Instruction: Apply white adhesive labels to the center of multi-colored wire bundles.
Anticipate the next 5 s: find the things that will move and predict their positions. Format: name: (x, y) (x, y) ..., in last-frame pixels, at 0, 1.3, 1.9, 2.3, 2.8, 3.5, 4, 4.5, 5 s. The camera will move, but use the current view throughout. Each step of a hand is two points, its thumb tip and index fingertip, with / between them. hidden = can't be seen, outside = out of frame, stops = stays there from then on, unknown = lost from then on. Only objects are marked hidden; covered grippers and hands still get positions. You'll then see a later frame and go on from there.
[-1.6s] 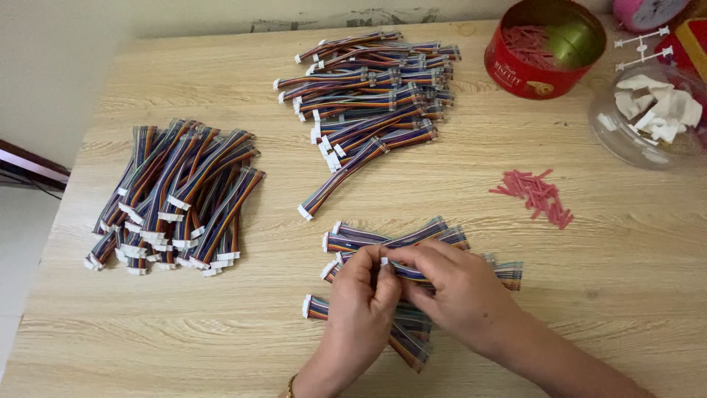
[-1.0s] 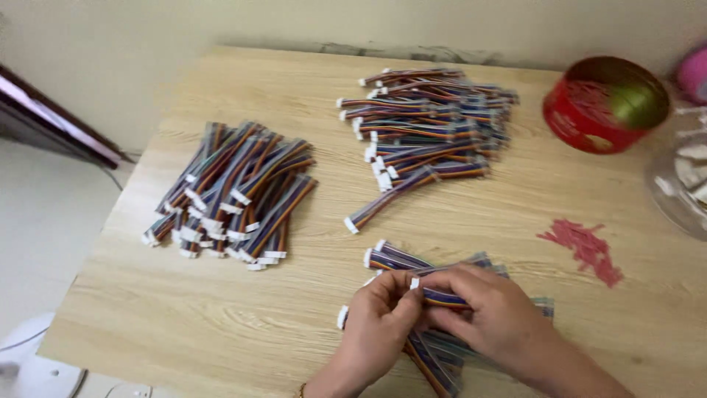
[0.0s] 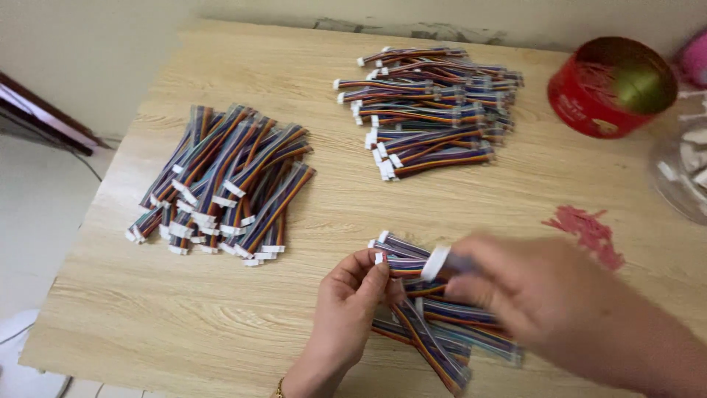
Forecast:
rainbow ribbon cable with white connector: (425, 269) (478, 311) hidden hidden hidden (471, 301) (477, 308) (484, 315) (490, 323)
rainbow ribbon cable with white connector: (492, 272) (536, 318) (544, 322) (547, 324) (543, 324) (556, 330) (544, 332) (536, 329) (539, 317)
small pink strip: (386, 264) (439, 296) (441, 296) (443, 300) (445, 301) hidden hidden hidden hidden
left hand: (384, 260)/(393, 265) (431, 300)/(440, 291) (433, 293)/(443, 291) (434, 298)/(446, 293) (439, 303)/(447, 292) (426, 289)/(433, 280) (455, 290)/(462, 297) (452, 292)/(455, 302) (452, 286)/(456, 303)
right hand: (458, 291)/(459, 276) (460, 304)/(475, 308) (467, 306)/(472, 311) (462, 307)/(474, 313) (466, 307)/(473, 315) (478, 310)/(489, 313) (479, 315)/(473, 309) (476, 317)/(483, 314) (488, 306)/(488, 304)

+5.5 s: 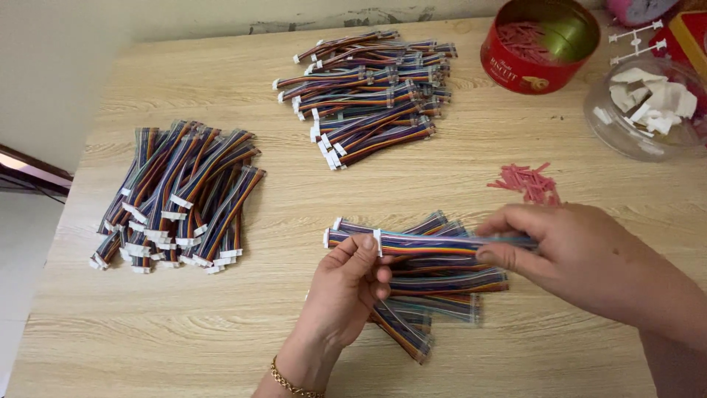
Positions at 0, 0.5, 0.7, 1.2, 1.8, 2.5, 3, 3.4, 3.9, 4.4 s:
rainbow ribbon cable with white connector: (455, 245) (449, 215) (470, 221) (501, 228) (445, 239) (413, 238) (413, 234) (424, 237) (424, 242) (420, 230)
left hand: (369, 237)/(376, 249) (362, 233)/(372, 233) (371, 240)/(381, 239) (398, 249)/(405, 252) (357, 251)/(366, 240) (352, 241)/(355, 239) (344, 245)/(353, 240) (343, 241)/(356, 242) (347, 243)/(358, 243) (365, 246)/(369, 242)
right hand: (481, 249)/(489, 229) (409, 290)/(417, 280) (406, 256)/(393, 251) (416, 258)/(408, 253) (490, 230)/(470, 224) (522, 237)/(508, 224) (567, 209)/(584, 209) (573, 222)/(578, 213) (600, 206)/(606, 215) (517, 204)/(515, 214)

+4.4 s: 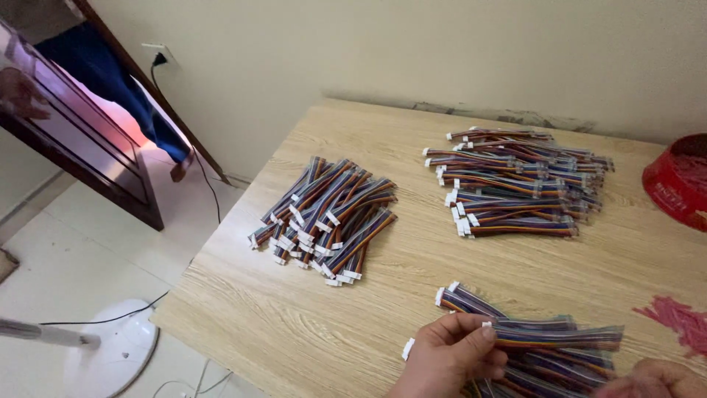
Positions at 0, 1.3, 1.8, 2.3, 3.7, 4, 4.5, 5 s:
rainbow ribbon cable with white connector: (555, 336) (601, 355) (613, 351) (595, 386) (593, 363) (590, 363) (590, 363) (603, 387)
small pink strip: hidden (549, 383) (562, 384) hidden (546, 359) (537, 357) (543, 356) (528, 363)
left hand: (489, 328)/(490, 326) (509, 352)/(513, 337) (500, 342)/(508, 332) (507, 351)/(516, 340) (497, 337)/(501, 327) (499, 338)/(503, 327) (501, 340)/(500, 325) (513, 358)/(514, 334)
right hand: (673, 357)/(667, 369) (561, 390)/(533, 362) (576, 397)/(547, 362) (621, 387)/(598, 353) (566, 377)/(547, 344) (551, 374)/(530, 342) (545, 376)/(544, 334) (527, 380)/(524, 341)

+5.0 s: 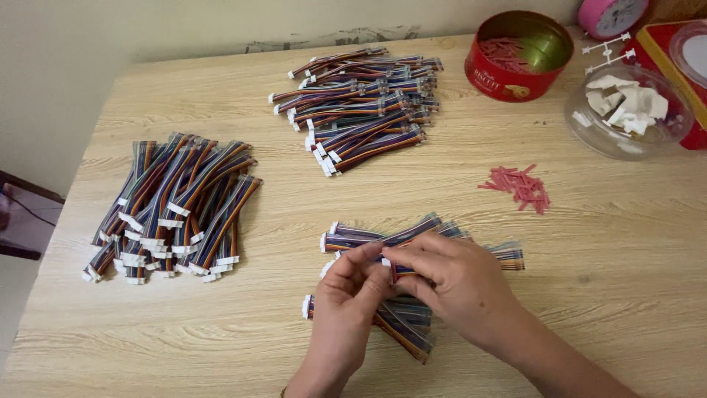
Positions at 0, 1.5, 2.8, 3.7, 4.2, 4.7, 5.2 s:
rainbow ribbon cable with white connector: (454, 263) (442, 266) (442, 270) (409, 269) (407, 272) (372, 252) (371, 277)
left hand: (386, 270)/(383, 248) (376, 264)/(373, 244) (381, 273)/(378, 251) (344, 275)/(347, 264) (341, 282)/(344, 265) (305, 272)/(312, 270) (294, 291)/(297, 290)
right hand: (397, 286)/(387, 253) (400, 285)/(390, 255) (393, 292)/(386, 261) (347, 283)/(329, 256) (345, 286)/(333, 257) (426, 191)/(422, 173) (331, 134)/(330, 133)

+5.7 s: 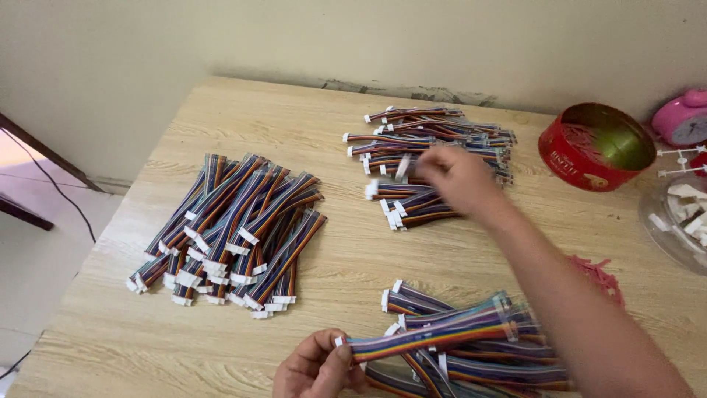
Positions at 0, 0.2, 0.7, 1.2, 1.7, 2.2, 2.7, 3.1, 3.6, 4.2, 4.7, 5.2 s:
rainbow ribbon cable with white connector: (426, 335) (432, 329) (526, 337) (535, 354) (573, 386) (568, 377) hidden hidden hidden (552, 385) (564, 383) (494, 353)
rainbow ribbon cable with white connector: (447, 171) (504, 140) outside outside outside outside outside outside outside outside outside hidden
small pink strip: hidden hidden hidden hidden (484, 384) (479, 371) (484, 385) (487, 381) (498, 392) hidden hidden hidden
left hand: (345, 346)/(347, 342) (352, 337)/(358, 336) (446, 341)/(449, 344) (479, 373)/(483, 370) (482, 388)/(486, 384) (476, 374)/(481, 368) (479, 381)/(480, 385) (478, 374)/(483, 381) (491, 386)/(496, 389) (474, 356)/(478, 366) (477, 363)/(481, 372) (397, 297)/(387, 282)
right hand: (422, 169)/(421, 168) (514, 107)/(504, 101) (507, 383)/(506, 368) (512, 384)/(529, 383) outside/(532, 397) (509, 387)/(526, 387) outside/(531, 395) (512, 395)/outside outside (523, 393)/(539, 397) (506, 389)/(524, 390) (611, 294)/(577, 294)

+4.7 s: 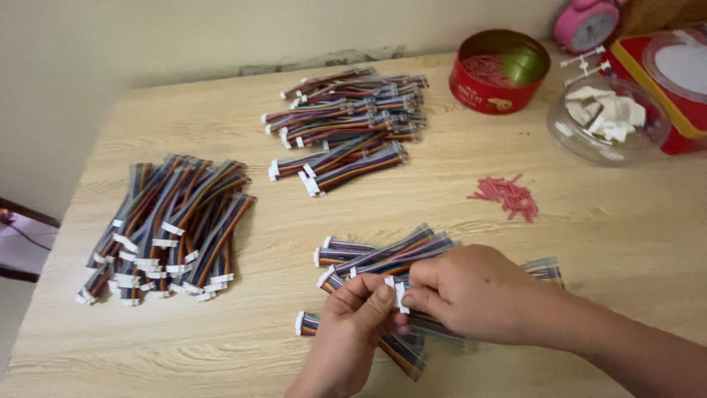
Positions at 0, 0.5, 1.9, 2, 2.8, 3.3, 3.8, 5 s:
rainbow ribbon cable with white connector: (464, 283) (402, 274) (402, 274) (402, 274) (402, 274) hidden hidden hidden
rainbow ribbon cable with white connector: (482, 284) hidden (533, 198) (537, 191) (472, 288) (441, 278) (437, 288) (451, 277)
rainbow ribbon cable with white connector: (346, 150) (346, 150) (346, 216) (354, 229) (420, 235) (410, 225) (402, 236) (425, 253)
small pink strip: hidden hidden hidden hidden (425, 278) (404, 268) (387, 260) hidden
left hand: (388, 286)/(394, 293) (314, 247)/(307, 237) (285, 262)/(282, 245) (298, 276)/(295, 258) (341, 257)/(346, 252) (351, 254)/(355, 246) (355, 256)/(357, 246) (372, 274)/(362, 248)
right hand: (407, 300)/(430, 298) (474, 191)/(455, 201) (491, 194)/(495, 191) (502, 186)/(507, 181) (434, 282)/(430, 282) (416, 239)/(408, 247) (393, 279)/(381, 247) (388, 298)/(366, 260)

